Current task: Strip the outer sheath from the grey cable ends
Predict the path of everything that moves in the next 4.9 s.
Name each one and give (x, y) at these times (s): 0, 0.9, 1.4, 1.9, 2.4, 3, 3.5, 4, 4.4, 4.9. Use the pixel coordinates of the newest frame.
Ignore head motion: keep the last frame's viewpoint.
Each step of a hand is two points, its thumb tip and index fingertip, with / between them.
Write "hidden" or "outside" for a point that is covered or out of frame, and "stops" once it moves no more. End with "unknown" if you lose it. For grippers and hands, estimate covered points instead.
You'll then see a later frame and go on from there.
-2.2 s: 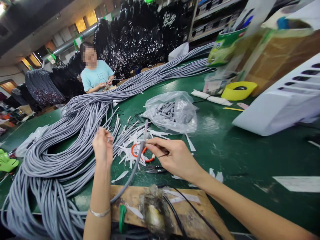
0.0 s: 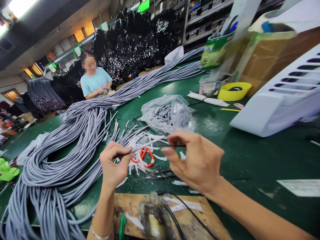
grey cable: (134, 151) (142, 153) (145, 152) (146, 151) (146, 153) (132, 153) (142, 159) (142, 163) (138, 160) (135, 165)
thin black blade tool: (174, 146) (161, 157) (171, 159) (184, 126) (174, 140) (166, 149) (164, 151) (162, 158) (162, 156) (162, 154)
left hand: (134, 152)/(134, 152) (141, 154)/(141, 157) (143, 154)/(150, 149) (148, 152)/(153, 149) (151, 153)/(156, 157) (129, 143)/(132, 151) (138, 146)/(140, 154) (134, 146)/(137, 155) (126, 145)/(130, 152) (110, 141)/(117, 147)
right hand: (160, 144)/(163, 140) (150, 150)/(153, 155) (155, 146)/(156, 154) (173, 128)/(174, 133) (150, 149)/(148, 137) (149, 147)/(151, 141) (148, 147)/(139, 143) (145, 156)/(139, 156) (151, 142)/(148, 148) (143, 154)/(144, 164)

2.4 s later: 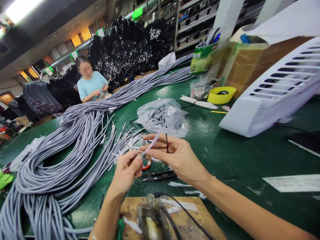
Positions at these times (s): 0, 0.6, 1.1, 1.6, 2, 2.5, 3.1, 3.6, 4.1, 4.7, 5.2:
grey cable: (142, 155) (129, 156) (138, 162) (138, 166) (134, 163) (132, 167) (134, 152) (148, 164) (145, 159) (134, 162) (135, 155)
thin black blade tool: (167, 143) (160, 151) (159, 154) (157, 160) (157, 158) (157, 156) (157, 154) hidden hidden (155, 166) (155, 159)
left hand: (146, 156)/(151, 159) (126, 146)/(129, 154) (134, 149)/(136, 157) (130, 149)/(133, 157) (122, 148)/(127, 155) (106, 145)/(114, 151) (137, 152)/(136, 151) (150, 161)/(143, 160) (144, 158)/(141, 161) (128, 147)/(128, 156) (141, 158)/(143, 152)
right hand: (145, 152)/(143, 139) (144, 150)/(147, 144) (143, 150)/(135, 145) (141, 159)/(135, 159) (146, 145)/(144, 150) (139, 157)/(140, 167) (141, 151)/(139, 152) (141, 155)/(143, 160) (159, 135)/(158, 140) (139, 160)/(140, 171) (138, 154)/(139, 166)

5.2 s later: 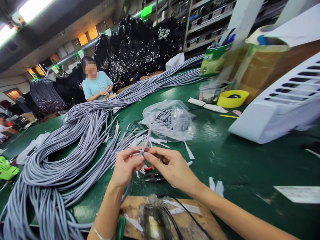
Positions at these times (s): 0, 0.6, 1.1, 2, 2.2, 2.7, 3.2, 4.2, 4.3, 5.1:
grey cable: (141, 154) (143, 155) (141, 160) (131, 151) (136, 152) (147, 161) (150, 163) (141, 153) stops
thin black blade tool: (161, 159) (163, 181) (162, 159) (152, 152) (174, 138) (165, 148) (168, 151) (174, 159) hidden hidden
left hand: (147, 157)/(148, 151) (146, 153)/(147, 150) (141, 147)/(142, 157) (136, 149)/(140, 148) (136, 152)/(143, 159) (147, 159)/(155, 161) (146, 161)/(155, 160) (137, 154)/(142, 150) stops
right hand: (143, 154)/(144, 165) (147, 166)/(143, 169) (143, 154)/(141, 152) (141, 153)/(141, 159) (159, 136)/(157, 139) (150, 148)/(155, 159) (139, 154)/(154, 165) (154, 145)/(153, 153) (156, 147)/(155, 155) (157, 144)/(159, 150)

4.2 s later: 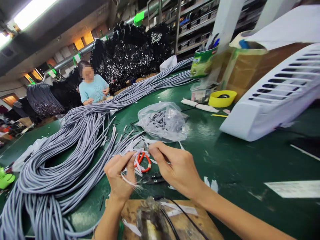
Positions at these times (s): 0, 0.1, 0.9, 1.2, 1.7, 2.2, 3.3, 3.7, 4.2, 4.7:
left hand: (132, 156)/(137, 153) (132, 157)/(136, 153) (132, 156)/(138, 153) (133, 157)/(138, 154) (136, 158)/(139, 157) stops

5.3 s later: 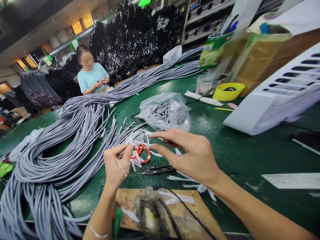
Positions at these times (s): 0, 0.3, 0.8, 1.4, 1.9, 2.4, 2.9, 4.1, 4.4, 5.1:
grey cable: (132, 147) (142, 149) (153, 155) (143, 147) (141, 146) (131, 139) (123, 142) (132, 142) (130, 142) (137, 144)
thin black blade tool: hidden hidden (172, 135) (173, 126) (162, 153) (162, 149) hidden hidden hidden hidden
black thread snips: (158, 170) (158, 170) (158, 170) (158, 170) (158, 170) (158, 170) (148, 173) (147, 140) (141, 143) (152, 149)
left hand: (133, 144)/(138, 150) (140, 150)/(144, 152) (154, 157)/(156, 156) (145, 151)/(150, 146) (141, 147)/(138, 147) (133, 142)/(133, 142) (128, 138)/(127, 144) (139, 142)/(138, 147) (136, 141)/(136, 146) (142, 147)/(140, 146)
right hand: (151, 142)/(149, 140) (155, 143)/(148, 145) (157, 137)/(157, 143) (159, 131)/(160, 136) (147, 144)/(144, 148) (153, 155)/(156, 157) (153, 169)/(152, 169) (147, 143)/(145, 138) (145, 145)/(145, 140) (146, 143)/(144, 146)

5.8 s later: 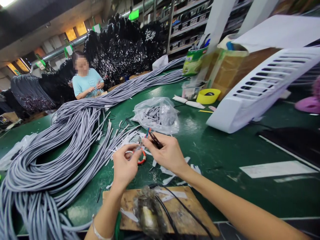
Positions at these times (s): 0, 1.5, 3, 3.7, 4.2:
grey cable: (138, 148) (134, 148) (126, 154) (120, 148) (104, 151)
black thread snips: (155, 140) (155, 142) (153, 144) (150, 163) (148, 172)
orange-handled scissors: (139, 157) (139, 157) (139, 157) (139, 157) (133, 158)
left hand: (141, 151)/(141, 144) (139, 148)/(136, 148) (116, 138)/(123, 149) (122, 141)/(121, 142) (106, 137)/(105, 138)
right hand: (143, 138)/(153, 150) (140, 140)/(149, 152) (137, 145)/(139, 149) (134, 155)/(134, 156) (136, 154)/(137, 148)

